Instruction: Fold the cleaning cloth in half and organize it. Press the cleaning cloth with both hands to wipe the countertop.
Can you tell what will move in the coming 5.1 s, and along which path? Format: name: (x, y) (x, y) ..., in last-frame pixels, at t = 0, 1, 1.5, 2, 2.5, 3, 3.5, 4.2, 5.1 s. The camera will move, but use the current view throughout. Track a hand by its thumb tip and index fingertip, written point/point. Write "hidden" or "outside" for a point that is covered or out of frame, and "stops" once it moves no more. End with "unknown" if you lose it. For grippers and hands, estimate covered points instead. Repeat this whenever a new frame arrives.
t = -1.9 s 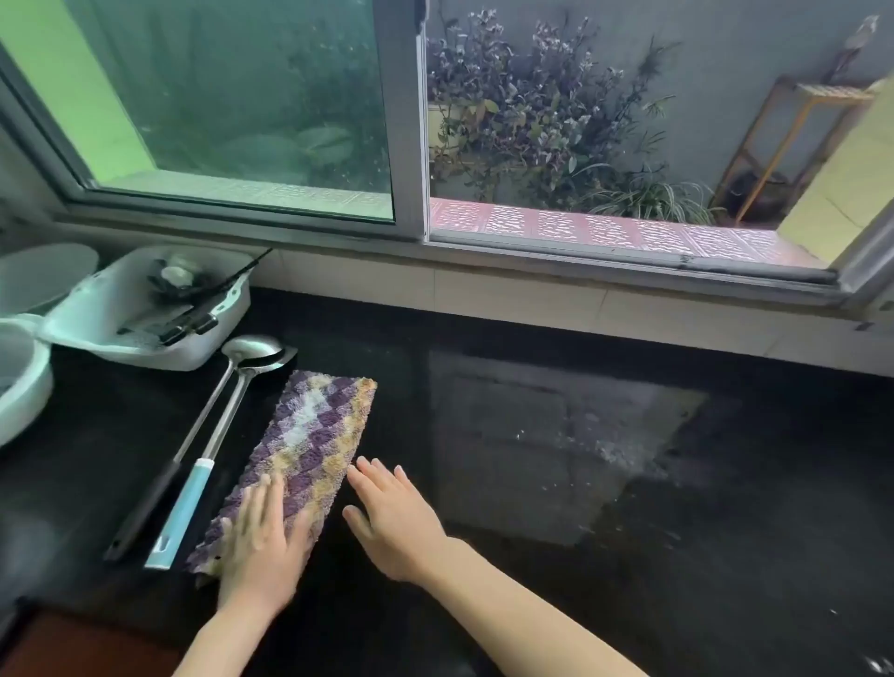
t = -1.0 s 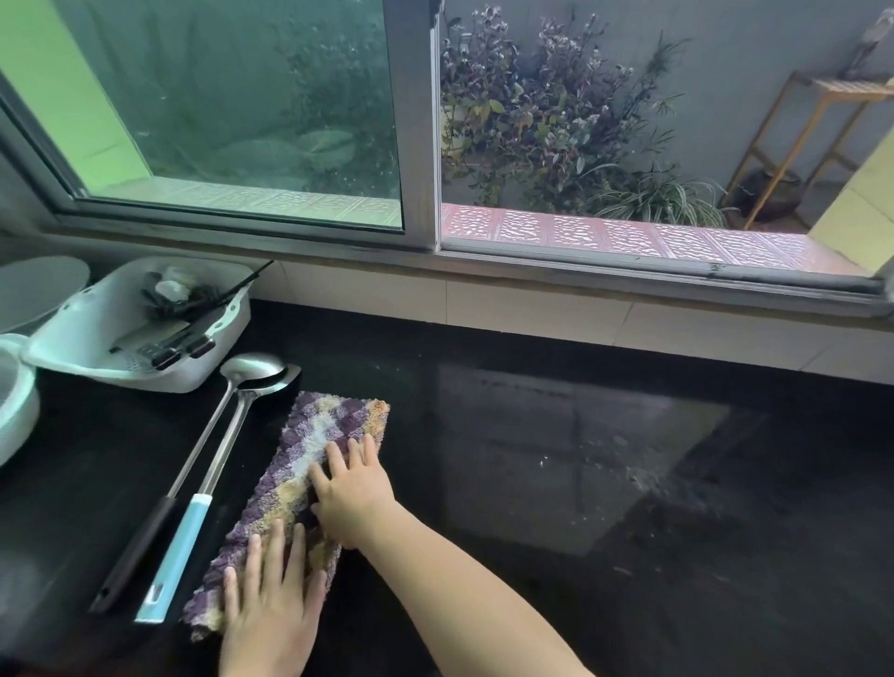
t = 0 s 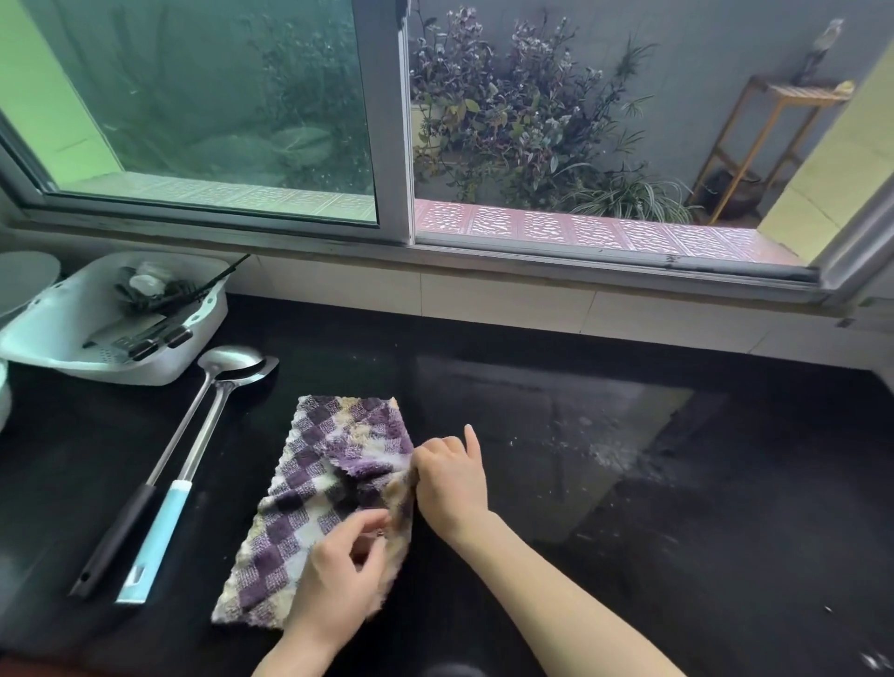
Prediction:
purple checkered cleaning cloth: (324, 505) (349, 503) (364, 497) (364, 511) (416, 563) (442, 523) (475, 454) (505, 407) (520, 414)
left hand: (376, 540)/(391, 517) (357, 501)/(367, 491) (438, 454)/(462, 413) (362, 470)/(361, 432) (418, 562)/(411, 517) (453, 505)/(437, 483) (484, 436)/(474, 400) (512, 390)/(503, 361) (531, 410)/(522, 378)
right hand: (437, 484)/(423, 483) (380, 572)/(384, 557) (370, 611)/(387, 611) (373, 505)/(379, 461) (423, 593)/(460, 533) (463, 524)/(479, 490) (496, 441)/(508, 405) (523, 392)/(535, 362) (544, 413)/(550, 383)

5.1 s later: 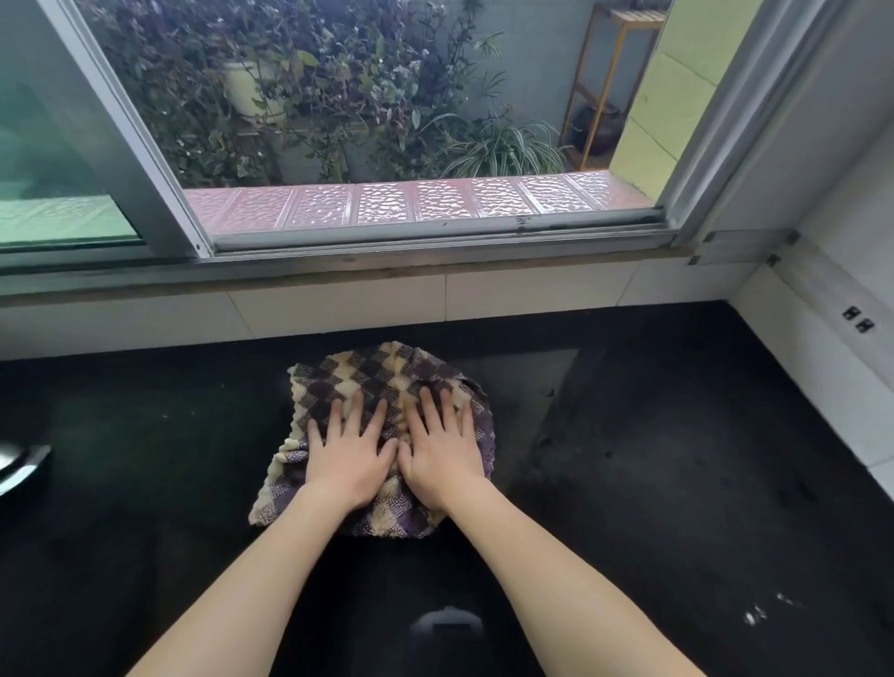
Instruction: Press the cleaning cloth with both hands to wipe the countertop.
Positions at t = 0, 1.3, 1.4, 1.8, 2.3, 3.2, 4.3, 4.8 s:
purple checkered cleaning cloth: (380, 440) outside outside (468, 663) (472, 554) (479, 429) (494, 437) (457, 562)
left hand: (392, 432)/(379, 393) outside/(414, 649) outside/(433, 651) outside/(470, 630) (483, 537)/(462, 530) (489, 405)/(471, 370) (506, 447)/(488, 407) (472, 590)/(446, 535)
right hand: (402, 437)/(411, 392) outside/(462, 659) outside/(484, 654) outside/(507, 622) (489, 555)/(493, 517) (495, 407)/(501, 367) (512, 445)/(519, 399) (475, 574)/(488, 510)

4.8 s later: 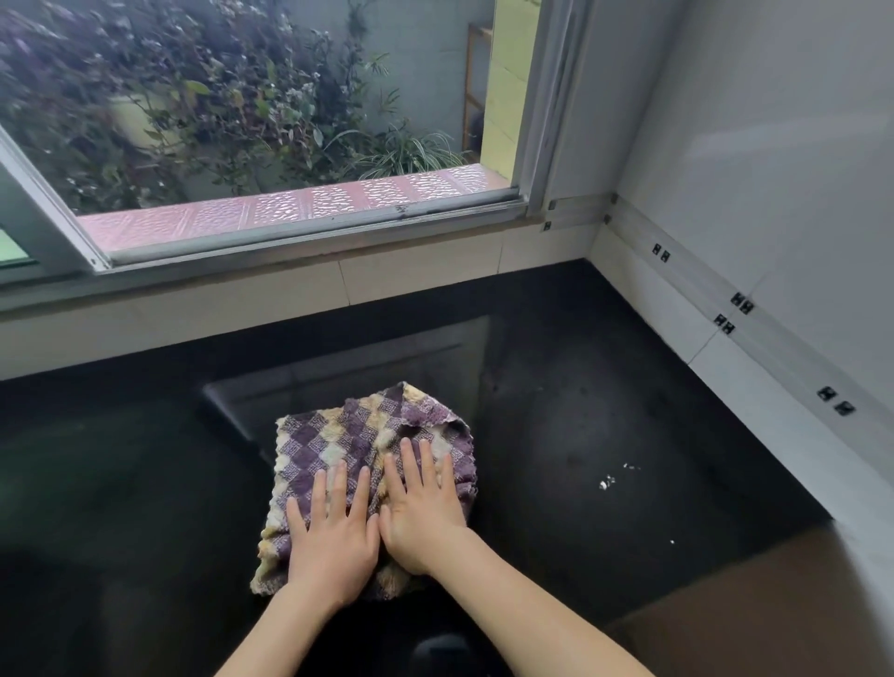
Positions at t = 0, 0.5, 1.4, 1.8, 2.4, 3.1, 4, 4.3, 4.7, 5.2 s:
purple checkered cleaning cloth: (369, 491) (366, 576) (476, 511) (460, 428) (457, 369) (464, 333) (504, 336) (520, 360) (534, 410) (530, 473)
left hand: (379, 505)/(361, 477) (372, 615)/(359, 582) (480, 498)/(465, 480) (470, 416)/(450, 383) (464, 350)/(446, 328) (467, 322)/(457, 299) (519, 333)/(500, 309) (535, 362)/(515, 334) (548, 419)/(525, 382) (539, 497)/(517, 454)
right hand: (384, 497)/(392, 445) (384, 629)/(399, 571) (493, 510)/(500, 470) (474, 416)/(478, 385) (466, 354)/(469, 334) (475, 319)/(475, 292) (521, 332)/(521, 301) (537, 359)/(539, 325) (551, 412)/(556, 372) (553, 491)/(557, 442)

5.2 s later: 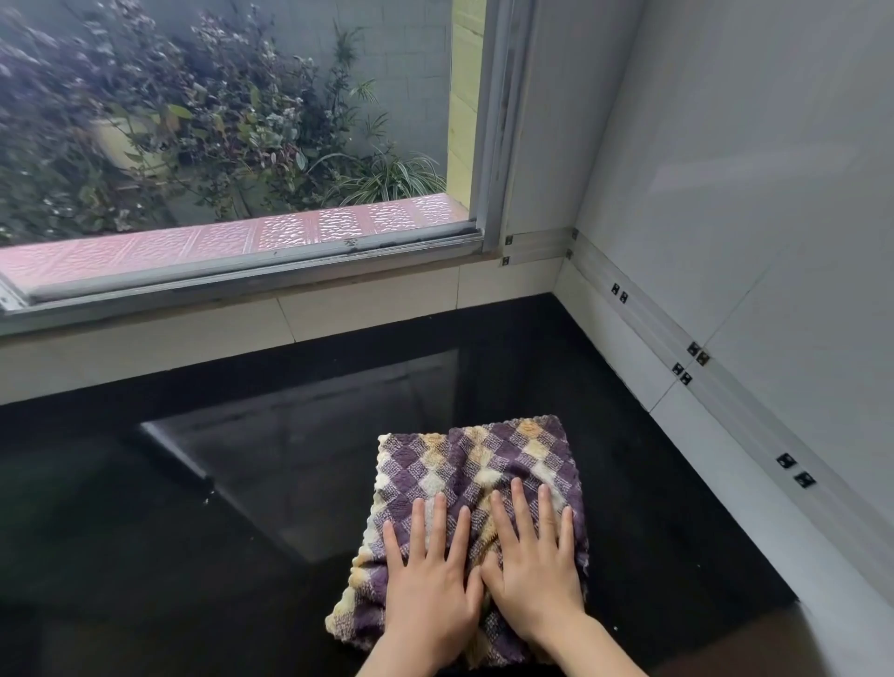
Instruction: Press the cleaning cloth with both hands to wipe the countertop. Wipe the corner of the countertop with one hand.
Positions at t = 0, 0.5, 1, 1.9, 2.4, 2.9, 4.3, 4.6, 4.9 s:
purple checkered cleaning cloth: (468, 537) (474, 573) (508, 587) (600, 512) (572, 464) (522, 387) (384, 384) (356, 396) (322, 401)
left hand: (474, 567)/(456, 515) (477, 638)/(462, 553) (519, 655)/(502, 562) (605, 632)/(604, 539) (558, 580)/(554, 500) (528, 450)/(522, 410) (402, 451)/(393, 411) (313, 469)/(281, 424) (270, 494)/(231, 448)
right hand: (491, 559)/(500, 501) (494, 632)/(501, 545) (538, 646)/(550, 564) (594, 483)/(621, 445) (546, 424)/(565, 387) (503, 354)/(521, 327) (326, 396)/(336, 357) (292, 411)/(305, 369) (250, 413)/(274, 370)

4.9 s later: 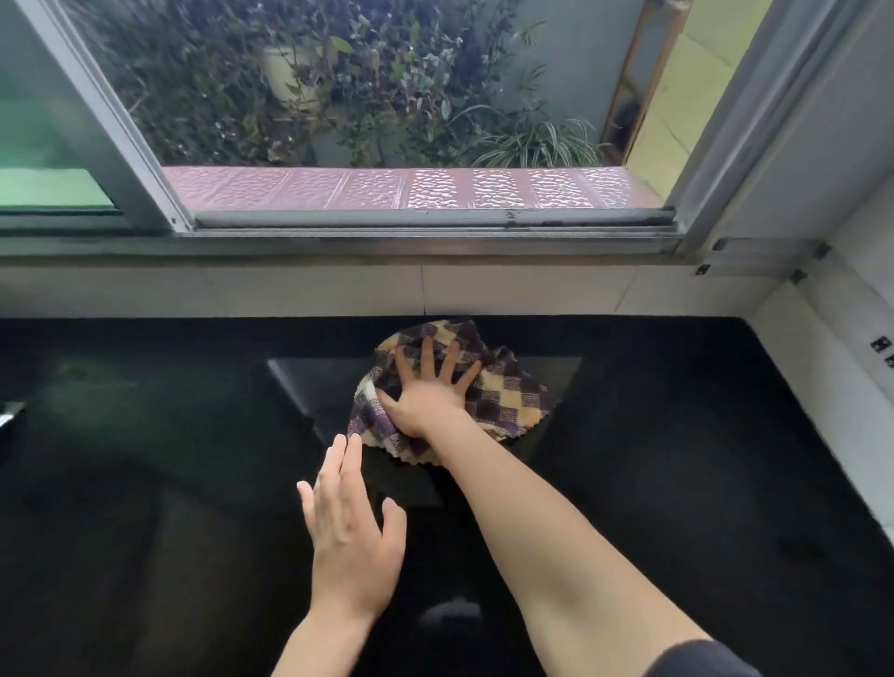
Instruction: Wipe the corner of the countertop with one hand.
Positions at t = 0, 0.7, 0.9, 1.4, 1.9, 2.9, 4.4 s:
purple checkered cleaning cloth: (444, 391) (310, 393) (268, 420) (198, 540) outside outside (529, 554)
left hand: (387, 500)/(357, 435) (181, 513)/(156, 452) (144, 508)/(122, 448) (53, 539)/(26, 476) (71, 586)/(46, 520) (313, 558)/(287, 489) (385, 562)/(352, 475)
right hand: (372, 388)/(401, 344) (221, 393)/(257, 352) (171, 443)/(202, 389) (78, 628)/(86, 523) outside outside/(481, 624) (442, 536)/(468, 476)

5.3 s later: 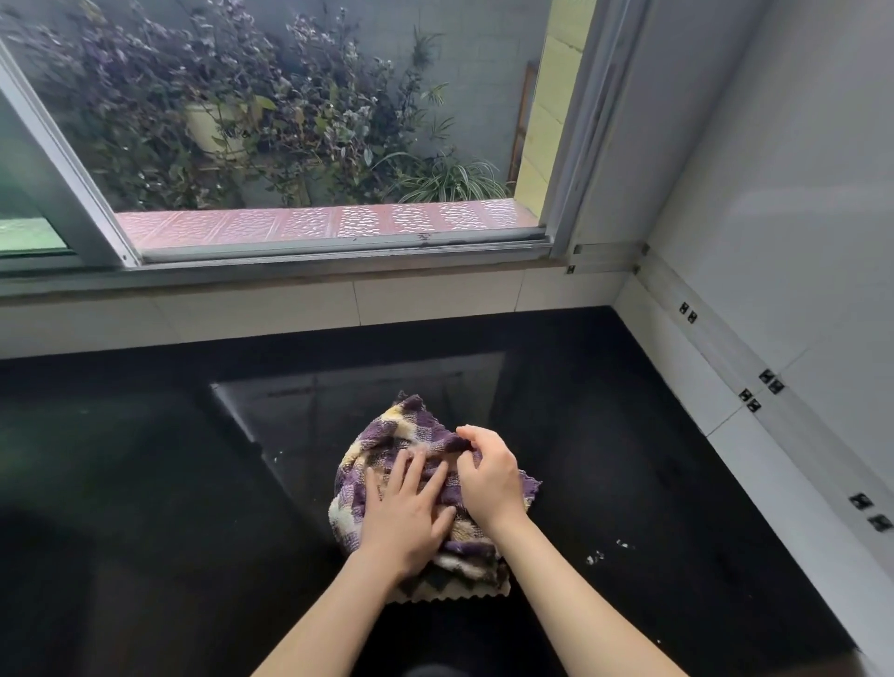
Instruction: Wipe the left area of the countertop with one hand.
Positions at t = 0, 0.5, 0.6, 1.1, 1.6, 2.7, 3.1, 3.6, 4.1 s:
purple checkered cleaning cloth: (426, 500) (301, 494) (266, 503) (203, 503) (182, 456) (171, 436) (122, 520) (63, 631) (6, 656)
left hand: (454, 505)/(443, 454) (325, 475)/(309, 440) (289, 481)/(273, 445) (221, 472)/(199, 442) (211, 422)/(188, 397) (214, 422)/(186, 394) (175, 510)/(144, 470) (114, 623)/(82, 570) (53, 640)/(3, 603)
right hand: (469, 452)/(457, 428) (412, 452)/(412, 427) (404, 458)/(402, 431) (369, 472)/(364, 443) (339, 472)/(334, 445) (330, 466)/(335, 430) (311, 479)/(316, 441) (284, 520)/(290, 472) (309, 525)/(318, 470)

